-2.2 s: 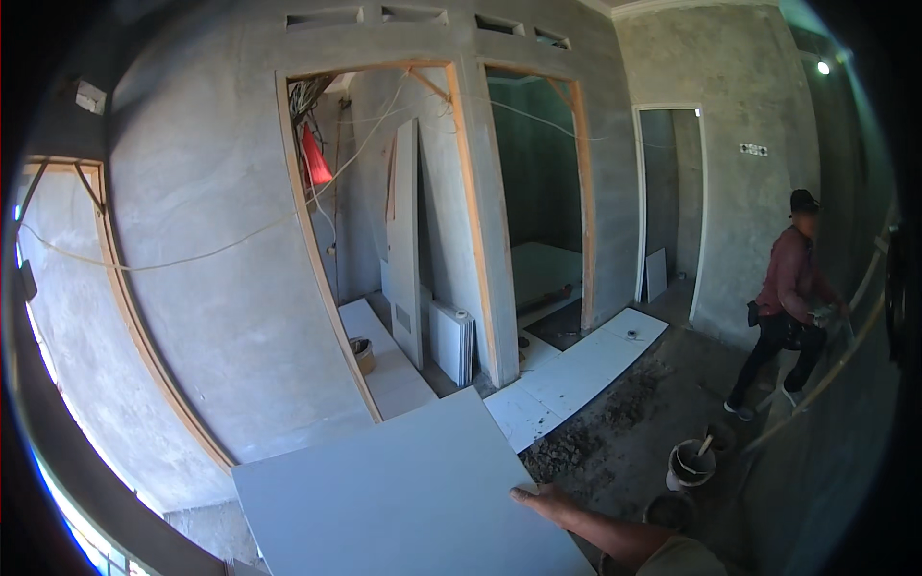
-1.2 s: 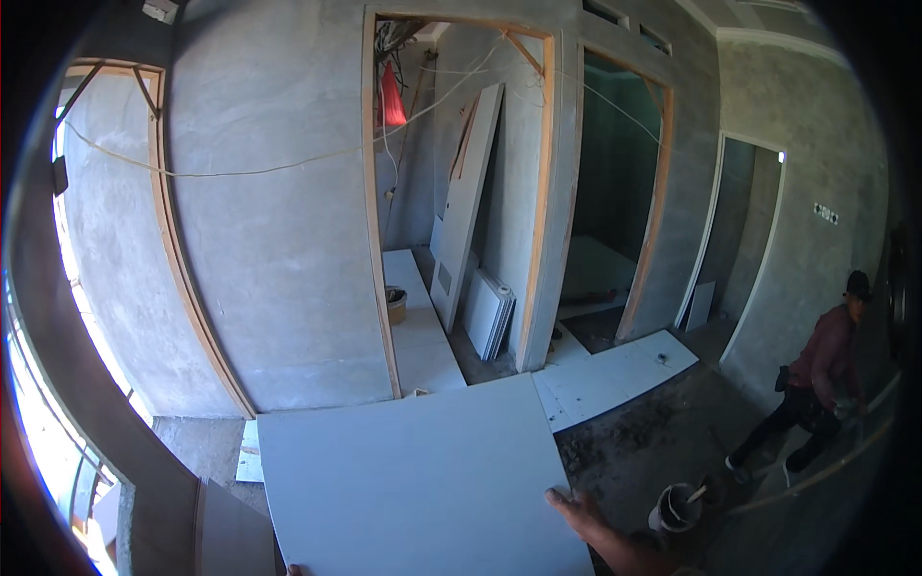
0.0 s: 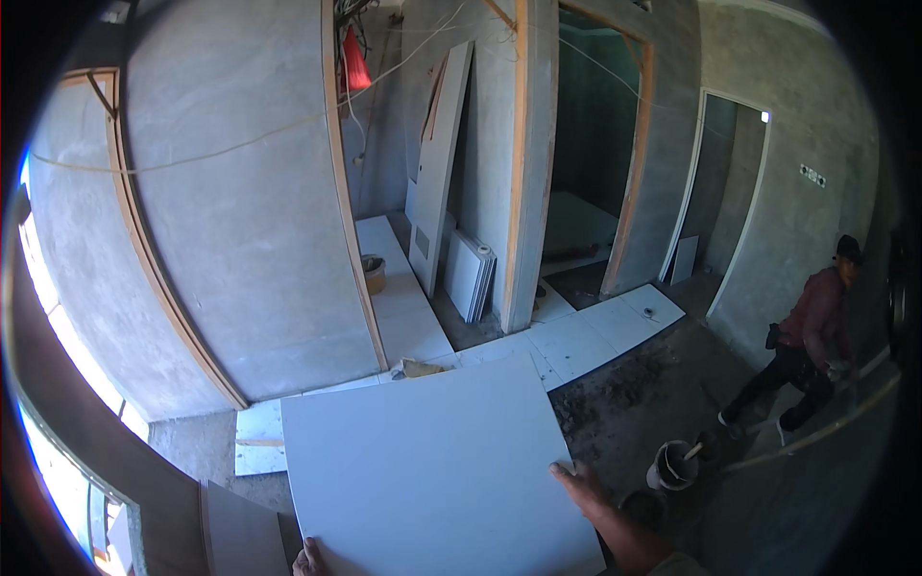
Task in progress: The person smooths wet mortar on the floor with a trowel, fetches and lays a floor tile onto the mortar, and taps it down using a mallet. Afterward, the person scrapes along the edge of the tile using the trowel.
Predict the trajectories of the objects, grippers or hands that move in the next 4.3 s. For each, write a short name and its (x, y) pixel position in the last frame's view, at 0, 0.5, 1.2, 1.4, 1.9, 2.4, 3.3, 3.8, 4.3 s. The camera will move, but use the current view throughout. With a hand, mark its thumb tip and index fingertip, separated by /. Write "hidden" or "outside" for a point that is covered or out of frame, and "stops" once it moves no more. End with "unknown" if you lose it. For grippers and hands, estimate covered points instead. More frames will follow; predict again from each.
large white square floor tile: (432, 475) (435, 525) (465, 574) (462, 574) (468, 570) (492, 524) (492, 495) (492, 493) (484, 476)
left hand: (309, 541)/(323, 554) (338, 556)/(339, 572) outside outside (374, 565)/(366, 575) (412, 537)/(407, 550) (421, 492)/(420, 504) (425, 487)/(426, 500) (424, 498)/(431, 508)
right hand: (553, 467)/(556, 478) (520, 492)/(537, 490) (535, 544)/(552, 549) (540, 550)/(558, 552) (563, 559)/(580, 566) (578, 518)/(597, 523) (555, 534)/(566, 538) (566, 526)/(564, 534) (560, 462)/(564, 467)

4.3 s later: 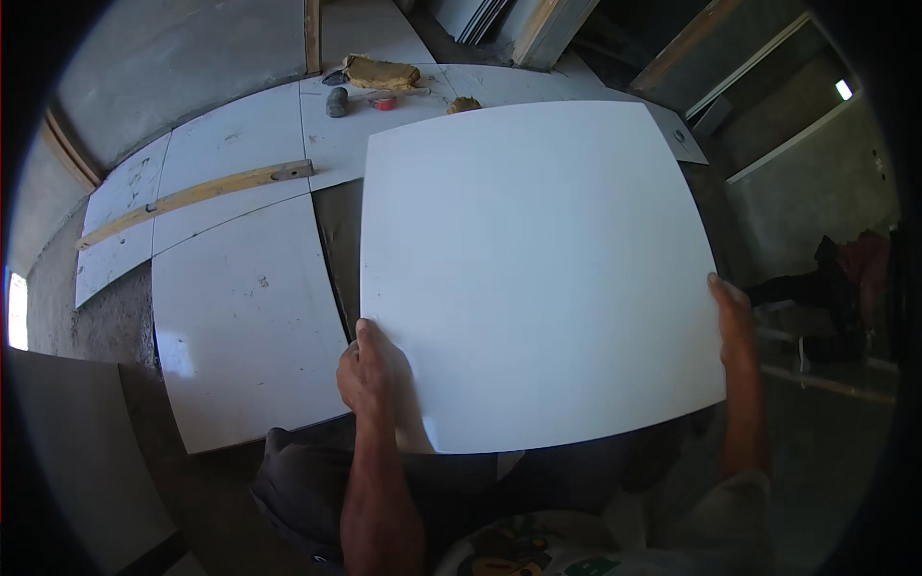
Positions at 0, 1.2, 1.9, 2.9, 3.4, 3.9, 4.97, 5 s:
large white square floor tile: (536, 271) (423, 251) (432, 275) (443, 264) (435, 258) (429, 262) stops
left hand: (360, 322)/(372, 344) (296, 342)/(308, 366) (318, 347)/(337, 370) (337, 316)/(342, 342) (328, 308)/(330, 334) (324, 315)/(328, 338) (350, 334)/(332, 343) (349, 333)/(331, 343)
right hand: (714, 273)/(703, 288) (589, 228)/(584, 253) (562, 269)/(566, 283) (556, 249)/(563, 263) (550, 243)/(557, 256) (545, 251)/(552, 264) stops

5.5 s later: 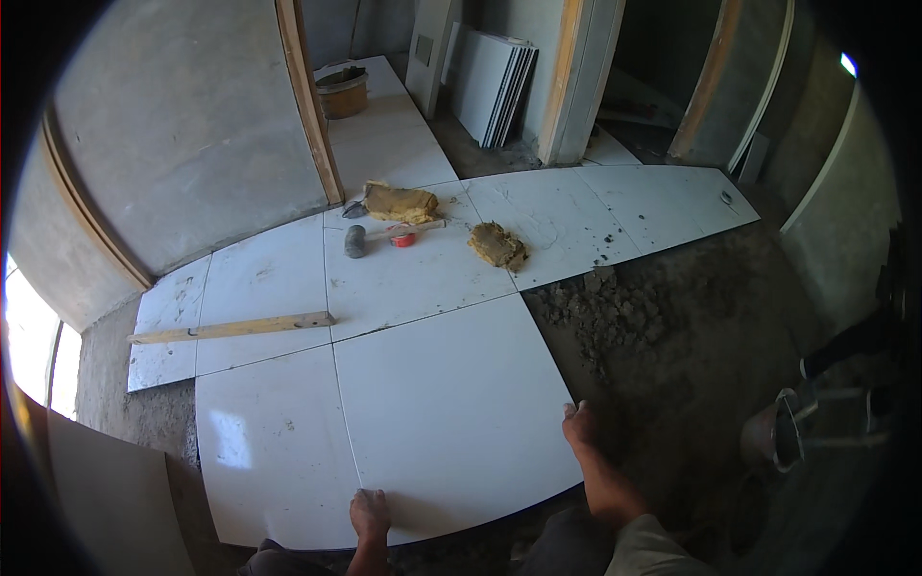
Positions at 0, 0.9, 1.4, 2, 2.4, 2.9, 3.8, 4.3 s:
left hand: (382, 493)/(369, 497) (471, 500)/(459, 489) (458, 466)/(441, 452) (443, 452)/(423, 410) (430, 441)/(410, 389) (425, 426)/(404, 379) (413, 467)/(395, 436) (420, 462)/(403, 437)
right hand: (570, 403)/(579, 407) (582, 359)/(590, 349) (593, 483)/(602, 477) (610, 537)/(617, 533) outside outside outside outside

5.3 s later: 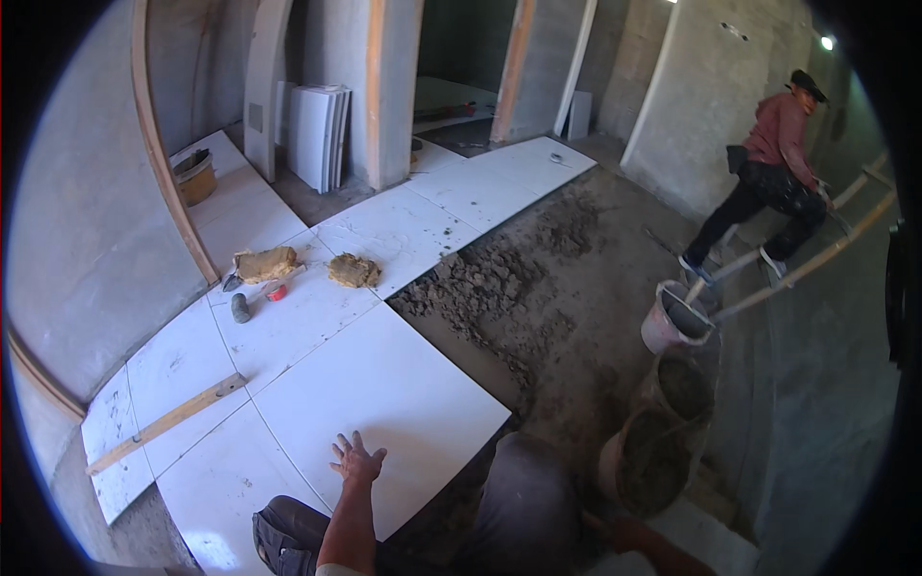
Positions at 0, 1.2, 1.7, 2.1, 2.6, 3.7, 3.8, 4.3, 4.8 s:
rubber mallet with wooden handle: (594, 521) (448, 366) (428, 357) (441, 313) (431, 352) (438, 375) stops
left hand: (385, 454)/(353, 434) (404, 425)/(354, 399) (404, 425)/(349, 398) (404, 422)/(350, 398) (406, 416)/(351, 394) (398, 421)/(349, 407) (398, 422)/(350, 404) (401, 422)/(359, 389) (401, 421)/(352, 386)
right hand: (598, 535)/(600, 537) (447, 382)/(453, 389) (429, 373)/(437, 384) (441, 338)/(442, 354) (438, 368)/(443, 384) (441, 384)/(453, 398) (441, 386)/(452, 398) (439, 387)/(450, 401) (439, 390)/(448, 404)

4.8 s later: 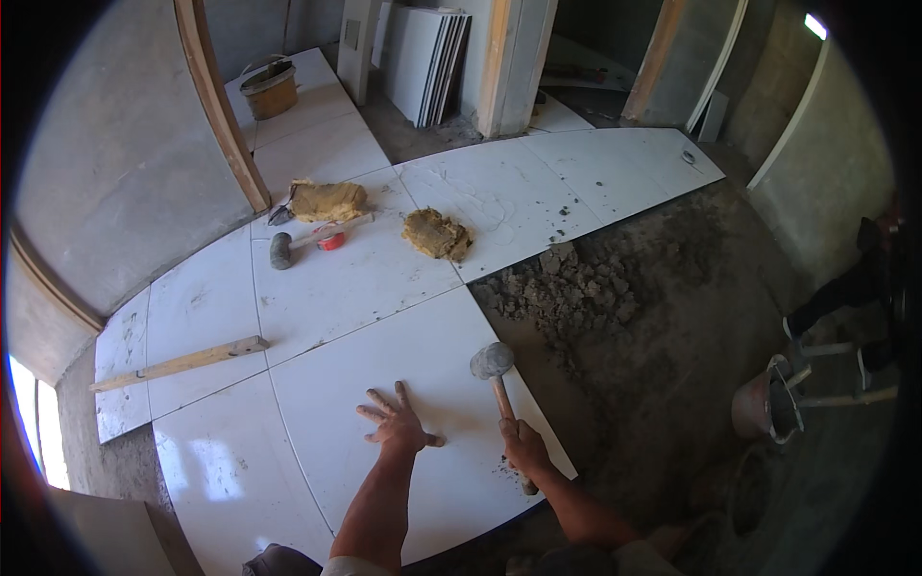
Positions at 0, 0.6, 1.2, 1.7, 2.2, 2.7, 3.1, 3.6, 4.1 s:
rubber mallet with wooden handle: (504, 405) (604, 325) (495, 413) (509, 427) (512, 435) (513, 439) (514, 443) (521, 458) (471, 380)
left hand: (445, 446)/(397, 385) (448, 444)/(400, 383) (449, 442)/(402, 384) (451, 469)/(401, 442) (449, 479)/(400, 448) (436, 462)/(380, 437) (417, 422)/(350, 420) (386, 405)/(340, 429) (384, 411)/(345, 434)
right hand: (504, 422)/(508, 438) (598, 364)/(569, 373) (501, 422)/(505, 441) (508, 439)/(521, 457) (522, 457)/(532, 477) (526, 469)/(532, 486) (525, 478)/(530, 493) (530, 495)/(536, 507) (482, 406)/(490, 423)

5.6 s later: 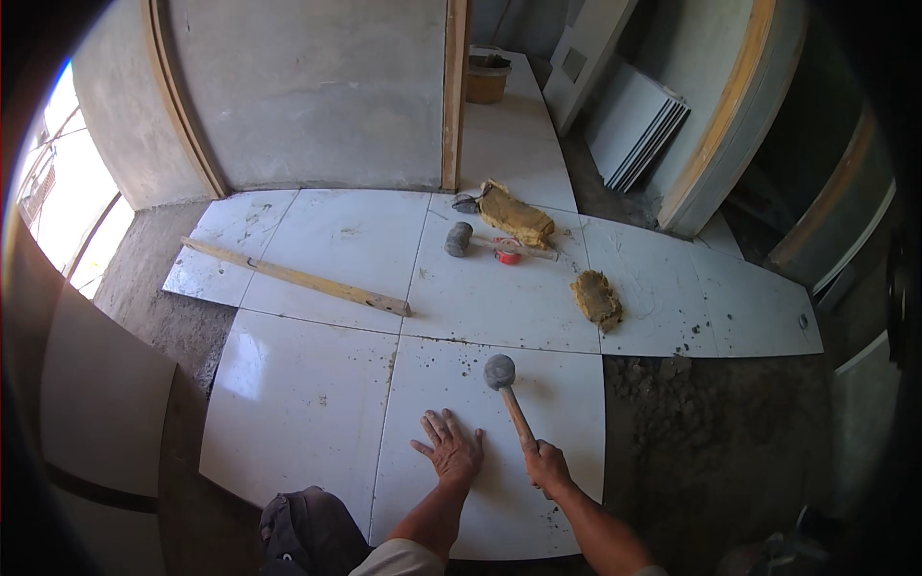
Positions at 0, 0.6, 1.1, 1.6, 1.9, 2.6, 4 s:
rubber mallet with wooden handle: (517, 415) (490, 404) (483, 436) (818, 452) (544, 438) (587, 343) (510, 439)
left hand: (477, 432)/(440, 413) (470, 451)/(419, 418) (463, 469)/(424, 419) unknown
right hand: (524, 439)/(530, 460) (479, 434)/(473, 461) (473, 461)/(470, 488) (699, 493)/(682, 429) (537, 493)/(529, 500) (556, 430)/(535, 435) (519, 470)/(527, 477)

